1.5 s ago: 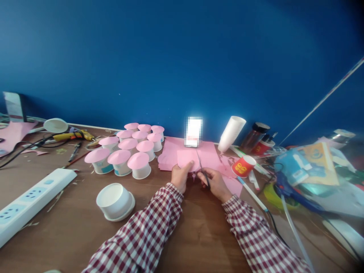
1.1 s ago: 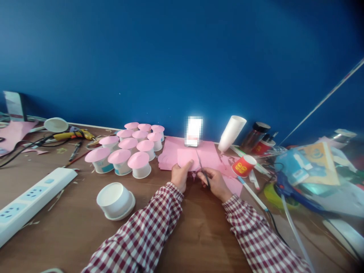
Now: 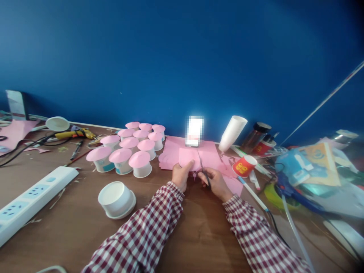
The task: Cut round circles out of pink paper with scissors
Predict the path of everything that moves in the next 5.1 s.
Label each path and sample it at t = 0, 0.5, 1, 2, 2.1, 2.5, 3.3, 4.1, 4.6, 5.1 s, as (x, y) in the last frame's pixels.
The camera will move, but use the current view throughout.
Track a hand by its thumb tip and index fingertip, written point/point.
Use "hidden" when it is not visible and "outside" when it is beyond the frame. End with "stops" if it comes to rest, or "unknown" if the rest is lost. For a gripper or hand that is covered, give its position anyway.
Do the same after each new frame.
right hand: (198, 174)/(198, 176) (198, 174)/(199, 177) (198, 174)/(198, 176) (198, 173)/(198, 176) (198, 173)/(199, 177) (200, 171)/(205, 167) (197, 178)/(197, 179) (201, 170)/(203, 164) (198, 171)/(198, 165) (197, 172)/(195, 166)

